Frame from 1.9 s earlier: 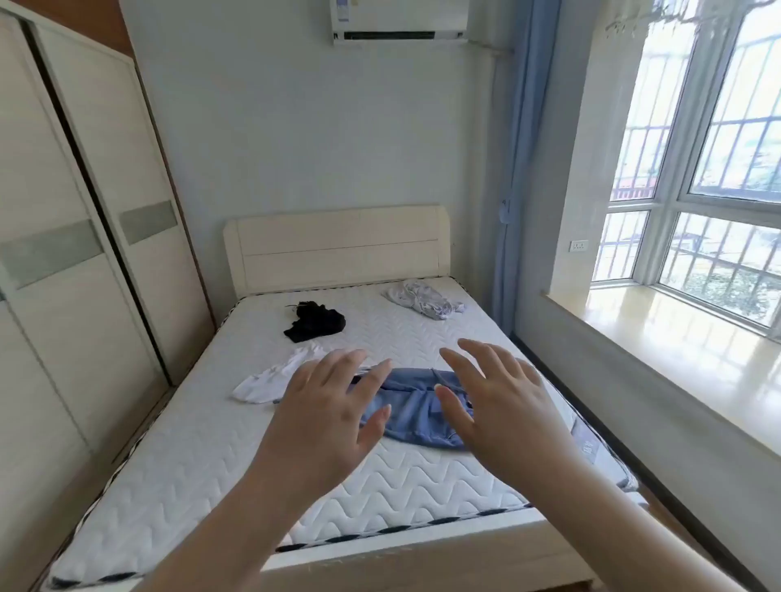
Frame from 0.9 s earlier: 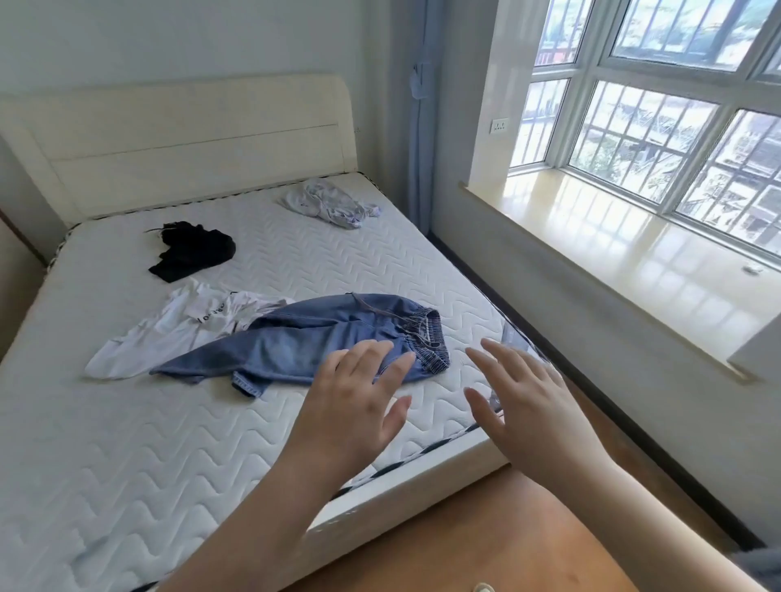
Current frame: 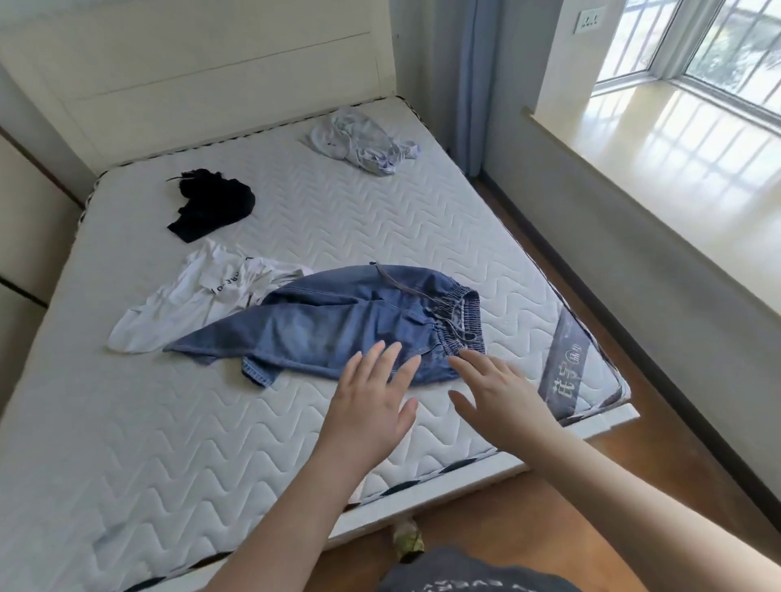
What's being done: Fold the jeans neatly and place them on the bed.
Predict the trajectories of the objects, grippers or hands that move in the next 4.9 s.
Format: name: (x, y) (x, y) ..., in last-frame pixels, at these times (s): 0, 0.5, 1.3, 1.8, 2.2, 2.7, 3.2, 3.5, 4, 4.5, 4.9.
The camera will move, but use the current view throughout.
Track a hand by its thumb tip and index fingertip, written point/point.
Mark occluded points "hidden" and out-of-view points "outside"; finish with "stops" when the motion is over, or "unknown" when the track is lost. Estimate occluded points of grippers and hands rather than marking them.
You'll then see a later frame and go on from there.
blue jeans: (342, 320) (342, 320) (342, 320) (342, 320) (356, 315) (378, 303) (402, 325) (392, 324) (422, 358) (444, 397) (457, 374)
left hand: (409, 406)/(408, 364) (427, 362)/(432, 334) (454, 340)/(455, 319) (439, 348)/(436, 330) (433, 353)/(430, 339) (443, 298)/(448, 290) (522, 280)/(526, 275) (491, 283)/(495, 275) (447, 293)/(454, 297) (533, 297)/(560, 285) (446, 246)/(461, 254)
right hand: (449, 389)/(448, 351) (471, 358)/(475, 334) (472, 348)/(474, 345) (459, 358)/(467, 352) (461, 338)/(471, 343) (507, 289)/(516, 284) (568, 278)/(558, 265) (566, 279)/(530, 249) (555, 303)/(523, 298) (597, 329)/(562, 328) (642, 290)/(597, 265)

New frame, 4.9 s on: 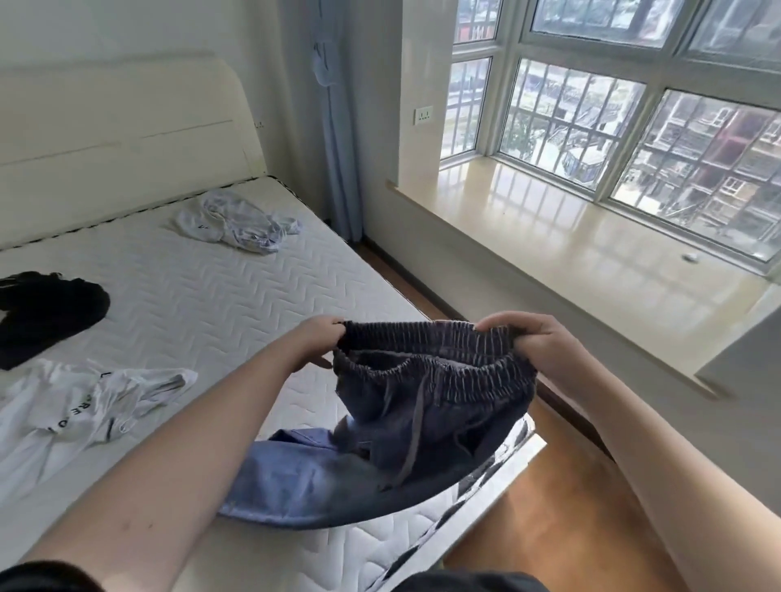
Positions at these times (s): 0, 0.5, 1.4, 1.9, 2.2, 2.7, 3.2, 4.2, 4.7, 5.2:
blue jeans: (378, 464) (310, 439) (237, 447) (240, 409) (228, 346) (183, 205) (176, 228) (205, 233) (221, 245) (201, 260)
left hand: (340, 335)/(357, 341) (178, 263)/(194, 238) (61, 296)/(23, 298) (36, 206)/outside outside outside outside outside outside outside
right hand: (519, 353)/(480, 340) (432, 273)/(397, 269) (332, 257)/(330, 276) (305, 238)/(315, 234) (300, 123)/(301, 132) outside outside outside outside outside

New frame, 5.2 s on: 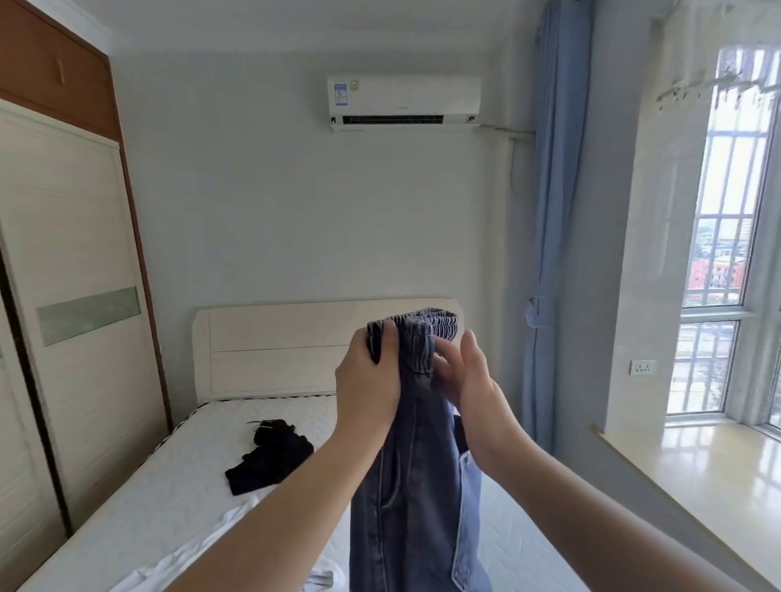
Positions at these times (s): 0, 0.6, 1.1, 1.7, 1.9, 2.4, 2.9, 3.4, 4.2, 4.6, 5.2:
blue jeans: (412, 500) (406, 520) (417, 528) (453, 542) (451, 556) outside outside (533, 570) outside outside outside
left hand: (390, 318)/(397, 338) (360, 355)/(372, 352) (383, 372)/(392, 356) (420, 444)/(418, 352) (432, 462)/(438, 357) (438, 492)/(442, 452) (419, 509)/(429, 465) (397, 476)/(395, 444) outside outside outside
right hand: (458, 333)/(407, 338) (422, 387)/(403, 369) (453, 398)/(451, 393) (444, 422)/(451, 391) (439, 429)/(449, 401) (493, 493)/(486, 482) outside (570, 493)/(549, 489) (628, 517)/(620, 515) outside outside

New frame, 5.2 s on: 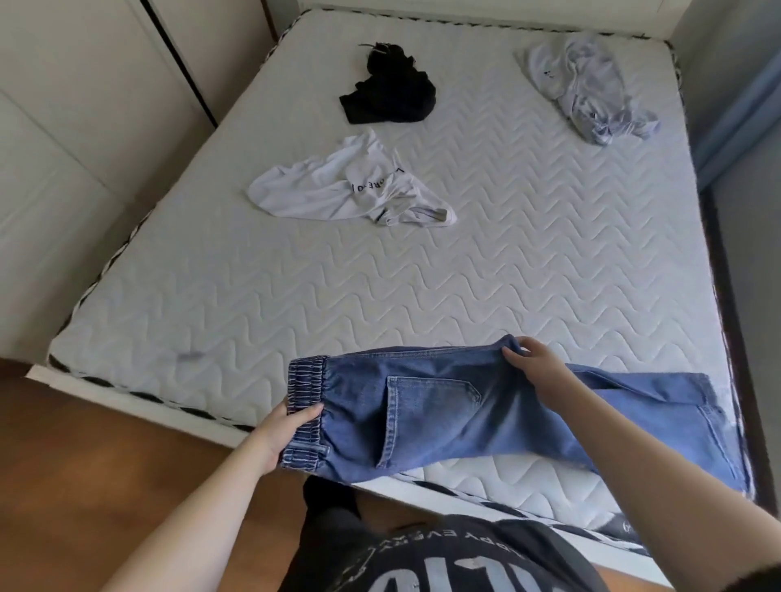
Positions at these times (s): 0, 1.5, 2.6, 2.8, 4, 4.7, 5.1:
blue jeans: (494, 409) (349, 350) (397, 361) (395, 362) (276, 340) (247, 326) (213, 333)
left hand: (324, 408)/(321, 401) (299, 367)/(309, 354) (458, 416)/(468, 404) (455, 417)/(465, 411) (296, 282)/(298, 291) (270, 275)/(262, 286) (326, 312)/(366, 251)
right hand: (502, 353)/(501, 349) (412, 393)/(420, 381) (553, 408)/(575, 398) (542, 406)/(544, 408) (373, 312)/(361, 293) (369, 269)/(358, 269) (370, 253)/(363, 272)

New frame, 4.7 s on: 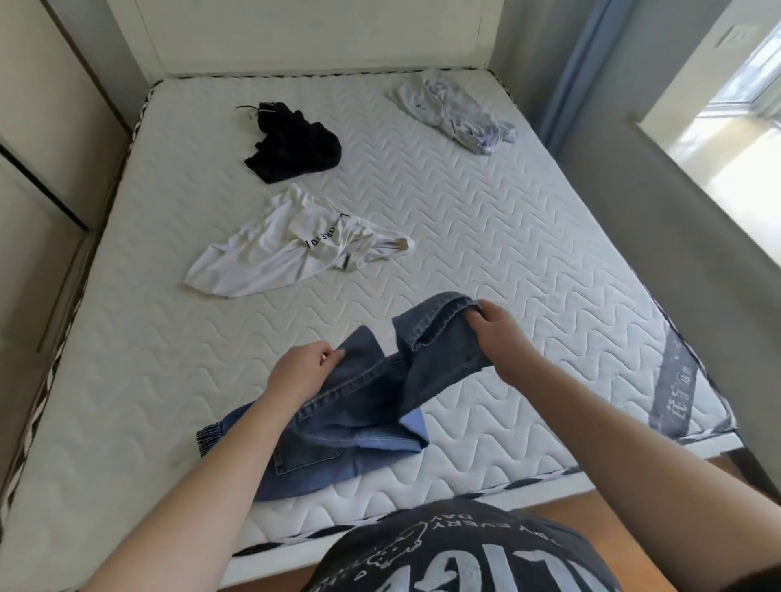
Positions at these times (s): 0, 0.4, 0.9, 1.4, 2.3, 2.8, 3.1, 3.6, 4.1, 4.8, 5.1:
blue jeans: (360, 409) (385, 419) (407, 411) (472, 428) (467, 408) (478, 427) (480, 429) (456, 444) (444, 434) stops
left hand: (340, 351)/(329, 365) (465, 356)/(463, 289) (494, 300)/(509, 306) (637, 313)/(635, 318) (636, 301)/(625, 303) (642, 317)/(634, 316) (638, 319)/(629, 318) (619, 334)/(610, 332) (609, 348)/(603, 344) (409, 424)/(405, 415) (355, 440)/(332, 410)
right hand: (466, 305)/(453, 309) (503, 287)/(494, 307) (606, 368)/(624, 377) (698, 408)/(708, 427) (678, 401)/(683, 399) (687, 394)/(690, 399) (685, 394)/(686, 395) (661, 411)/(651, 406) (673, 417)/(662, 418) (516, 422)/(506, 421) (438, 419)/(427, 414)

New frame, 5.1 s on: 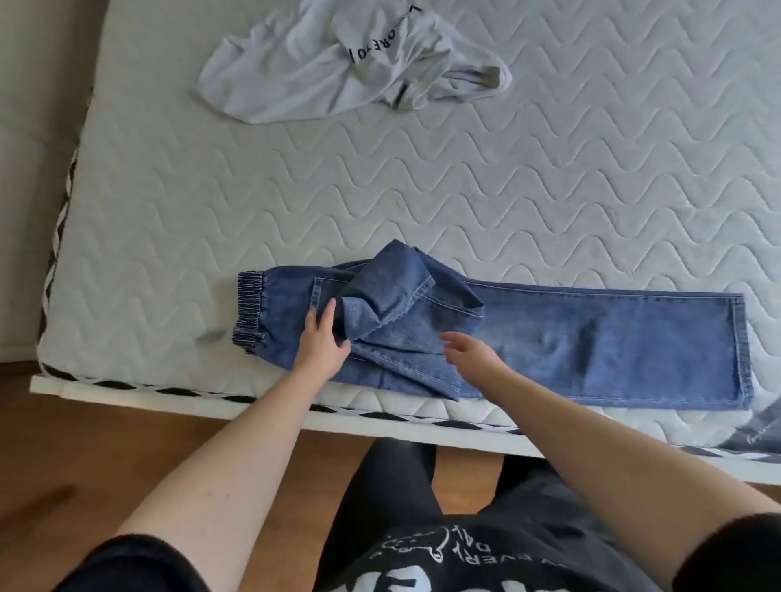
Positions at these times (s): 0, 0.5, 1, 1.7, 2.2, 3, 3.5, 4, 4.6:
blue jeans: (470, 336) (469, 334) (459, 321) (487, 360) (514, 369) (499, 379) (509, 380) (486, 352) (486, 352)
left hand: (347, 340)/(329, 300) (383, 307)/(380, 309) (443, 371)/(445, 359) (748, 309)/(723, 300) outside/(770, 310) (719, 310)/(701, 296) (752, 310)/(739, 300) (677, 300)/(683, 286) (476, 323)/(481, 319)
right hand: (450, 349)/(440, 337) (414, 314)/(404, 339) (472, 307)/(471, 285) (739, 383)/(773, 378) outside (723, 384)/(734, 392) (763, 400)/(762, 393) (769, 394)/(773, 381) (559, 330)/(554, 314)

